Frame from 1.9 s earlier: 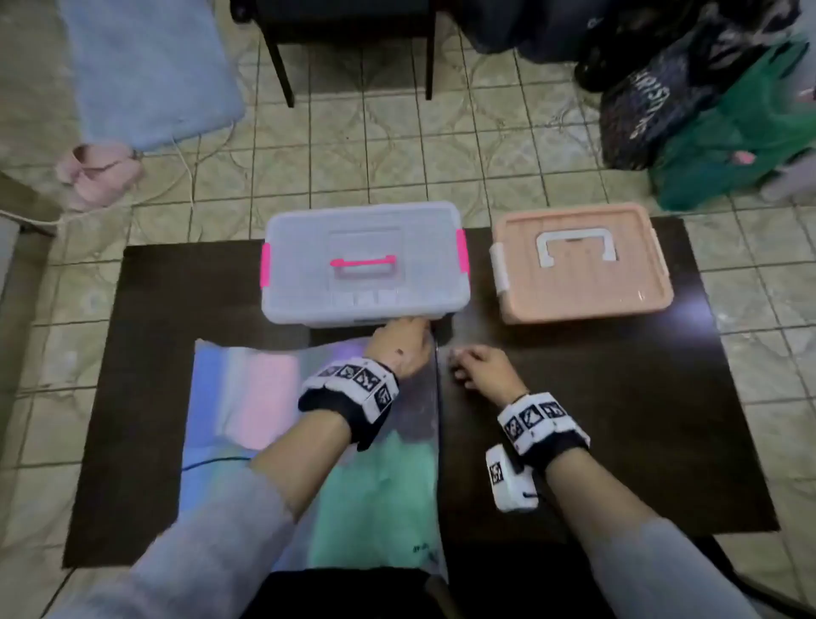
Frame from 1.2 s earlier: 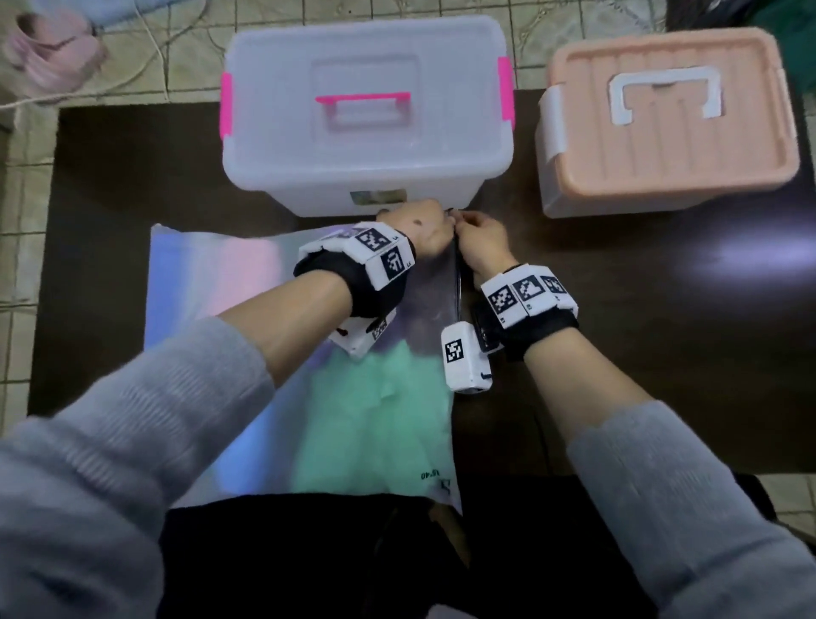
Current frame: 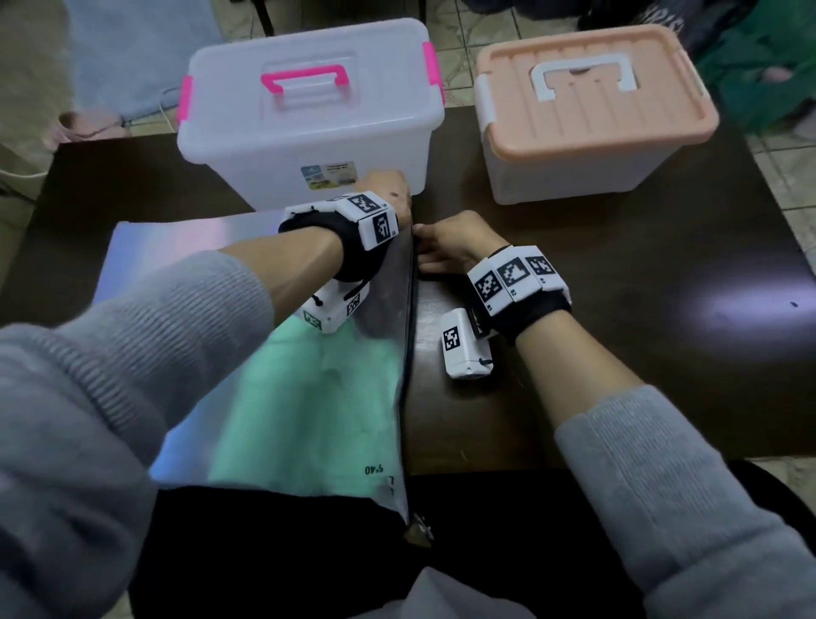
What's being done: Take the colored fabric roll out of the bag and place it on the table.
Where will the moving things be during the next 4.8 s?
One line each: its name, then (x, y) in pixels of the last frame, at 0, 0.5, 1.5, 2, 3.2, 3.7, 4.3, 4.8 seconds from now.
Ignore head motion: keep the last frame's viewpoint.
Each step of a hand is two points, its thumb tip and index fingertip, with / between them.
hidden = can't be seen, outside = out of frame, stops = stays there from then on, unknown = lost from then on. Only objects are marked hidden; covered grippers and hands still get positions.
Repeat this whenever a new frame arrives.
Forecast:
translucent zipper bag: (274, 357) (270, 356) (239, 369) (242, 359) (423, 331) (424, 340) (424, 343) (428, 351)
brown fabric roll: hidden hidden hidden hidden (573, 259) (572, 231) (577, 223) (754, 265)
left hand: (393, 192)/(390, 209) (400, 204)/(396, 205) (407, 312)/(405, 329) (400, 255)/(384, 282) (495, 209)/(544, 239) (497, 215)/(531, 238) (500, 234)/(534, 245) (507, 239)/(523, 266)
right hand: (410, 227)/(415, 243) (406, 402)/(415, 409) (402, 504)/(410, 505) (429, 311)/(428, 338) (627, 311)/(635, 329) (523, 259)/(555, 243) (544, 240)/(572, 236) (719, 246)/(727, 258)

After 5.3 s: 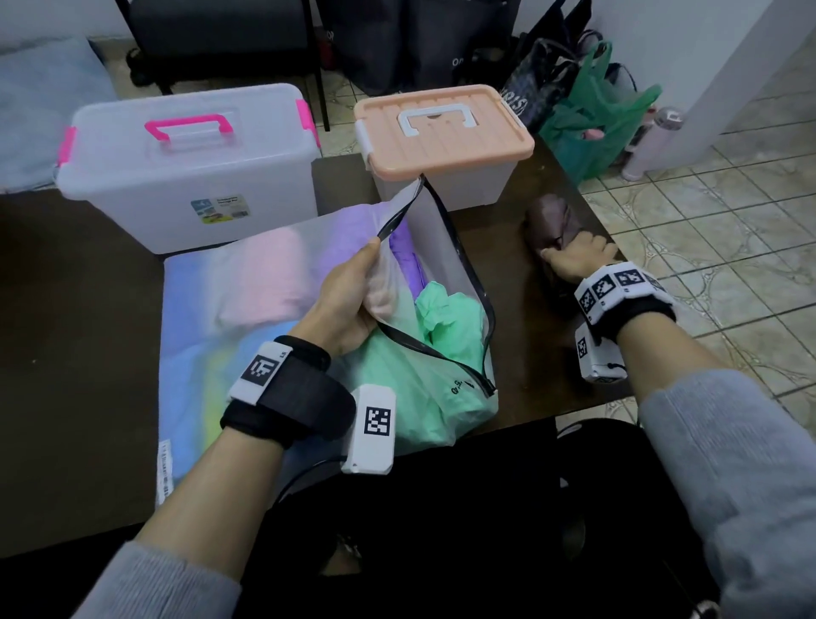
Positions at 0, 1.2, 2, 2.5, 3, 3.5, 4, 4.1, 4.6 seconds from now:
brown fabric roll: (555, 232) (570, 260) stops
mint green fabric roll: (451, 327) (450, 333) (497, 302) (481, 333) (491, 315) (696, 225) (599, 322) (599, 322) (616, 308)
left hand: (378, 242)/(378, 263) (374, 244)/(382, 267) (374, 246)/(394, 259) (373, 249)/(384, 266) (371, 247)/(388, 262) (373, 247)/(391, 259) (373, 247)/(388, 262) (373, 248)/(386, 264) (373, 248)/(391, 260)
right hand: (540, 249)/(586, 240) (432, 319)/(462, 333) (476, 275)/(475, 265) (501, 290)/(456, 300) (491, 242)/(451, 271) (658, 155)/(672, 163) (554, 321)/(611, 308) (555, 320)/(616, 305) (562, 282)/(596, 264)

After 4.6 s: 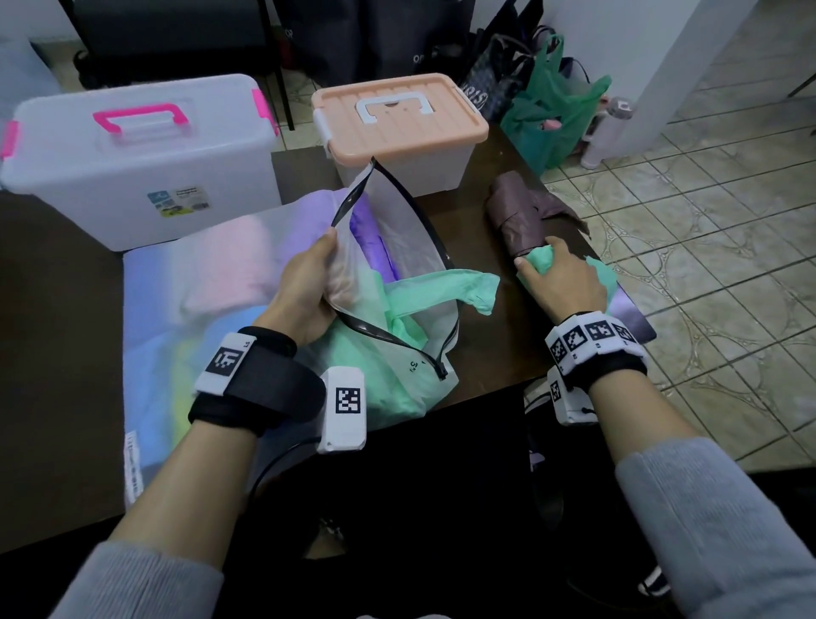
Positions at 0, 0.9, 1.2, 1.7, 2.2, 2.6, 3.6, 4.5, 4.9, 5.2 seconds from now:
translucent zipper bag: (287, 324) (277, 318) (278, 319) (276, 319) (279, 318) (279, 317) (281, 318) (282, 321) (277, 324) (268, 325)
mint green fabric roll: (567, 274) (541, 302) (541, 302) (541, 302) (541, 302) (541, 302) (541, 302) (567, 285) (526, 301) (526, 301)
purple fabric roll: (371, 239) (371, 239) (360, 221) (386, 225) (508, 166) (471, 191) (481, 223) stops
left hand: (335, 230)/(354, 240) (303, 210)/(317, 236) (306, 213)/(323, 243) (297, 215)/(310, 249) (298, 217)/(311, 248) (297, 216)/(315, 246) (300, 218)/(313, 244) (304, 221)/(321, 240) (313, 230)/(316, 262) (296, 224)/(294, 269)
right hand: (521, 257)/(552, 239) (368, 223)/(381, 249) (340, 253)/(368, 264) (362, 230)/(390, 233) (500, 186)/(528, 191) (463, 223)/(508, 203) (501, 254)/(513, 212) (532, 269)/(556, 233) (377, 268)/(388, 291) (334, 261)/(371, 278)

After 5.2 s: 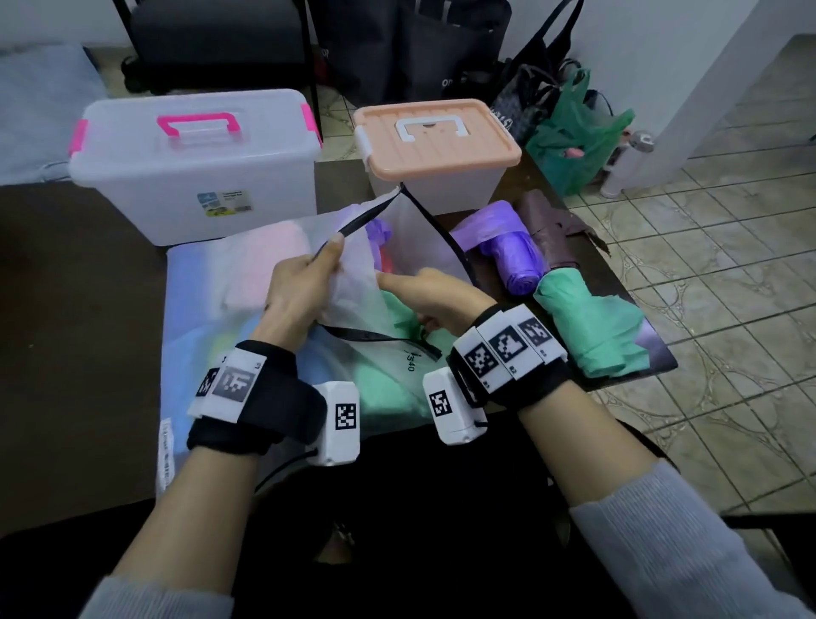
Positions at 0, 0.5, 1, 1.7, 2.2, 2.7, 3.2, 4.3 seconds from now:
mint green fabric roll: (400, 325) (389, 288) (532, 220) (548, 324) (566, 325) (567, 315) stops
mint green fabric roll: hidden (419, 353) (419, 353) (419, 353) (419, 353) (419, 353) (421, 349) (519, 337)
left hand: (340, 231)/(335, 274) (310, 224)/(315, 272) (320, 229)/(331, 271) (325, 236)/(335, 293) (328, 235)/(336, 285) (343, 237)/(347, 283) (368, 248)/(357, 292) (364, 251)/(356, 297)
right hand: (372, 269)/(402, 288) (362, 264)/(383, 279) (538, 152)/(538, 164) (492, 307)/(539, 290) (527, 325)/(544, 284) (527, 284)/(545, 249) (423, 318)/(451, 334) (496, 330)/(529, 299)

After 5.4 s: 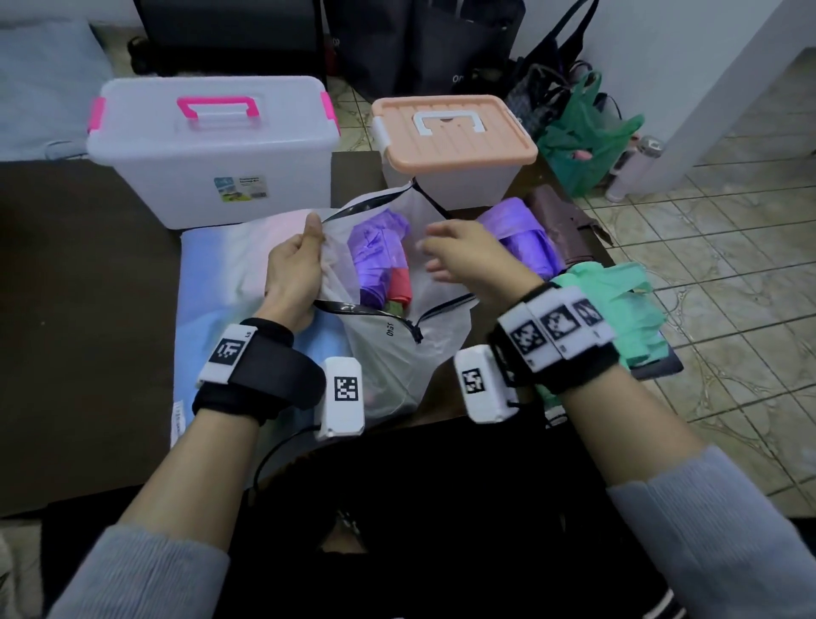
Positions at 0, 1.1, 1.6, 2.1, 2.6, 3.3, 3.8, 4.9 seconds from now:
translucent zipper bag: (312, 316) (306, 309) (317, 315) (319, 314) (317, 312) (329, 334) (329, 321) (414, 274)
purple fabric roll: (376, 255) (390, 248) (511, 208) (490, 232) (501, 247) stops
left hand: (313, 211)/(314, 252) (302, 215)/(321, 247) (301, 215)/(317, 249) (299, 216)/(315, 250) (304, 217)/(317, 249) (307, 224)/(279, 218) (197, 323)/(151, 348) (306, 95)/(339, 121)
right hand: (426, 243)/(426, 237) (382, 234)/(377, 257) (488, 226)/(513, 228) (481, 256)/(518, 224) (505, 246)/(536, 222) (517, 316)/(537, 277) (513, 304)/(537, 265) (525, 303)/(534, 265)

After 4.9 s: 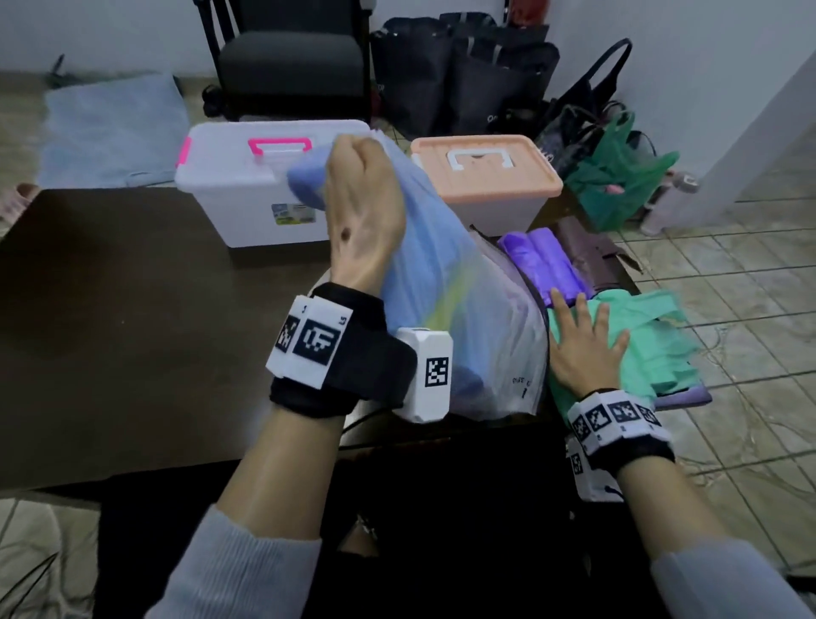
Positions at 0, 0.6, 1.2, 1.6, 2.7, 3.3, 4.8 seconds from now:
translucent zipper bag: (440, 287) (340, 324) (297, 344) (275, 346) stops
blue fabric roll: hidden (483, 348) (483, 348) (473, 352) (519, 354) (525, 388) (525, 388)
light pink fabric roll: (321, 261) (321, 261) (321, 261) (321, 261) (321, 261) (424, 261) (476, 266)
left hand: (358, 139)/(383, 160) (142, 206)/(169, 205) (264, 192)/(227, 185) (412, 264)/(394, 270) (350, 258)/(349, 278) (336, 266)/(341, 282) (337, 264)/(342, 281)
right hand: (546, 325)/(556, 290) (542, 320)/(555, 288) (522, 293)/(520, 319) (464, 320)/(490, 348) (491, 341)/(556, 309) (435, 306)/(426, 260) (464, 268)/(508, 245)

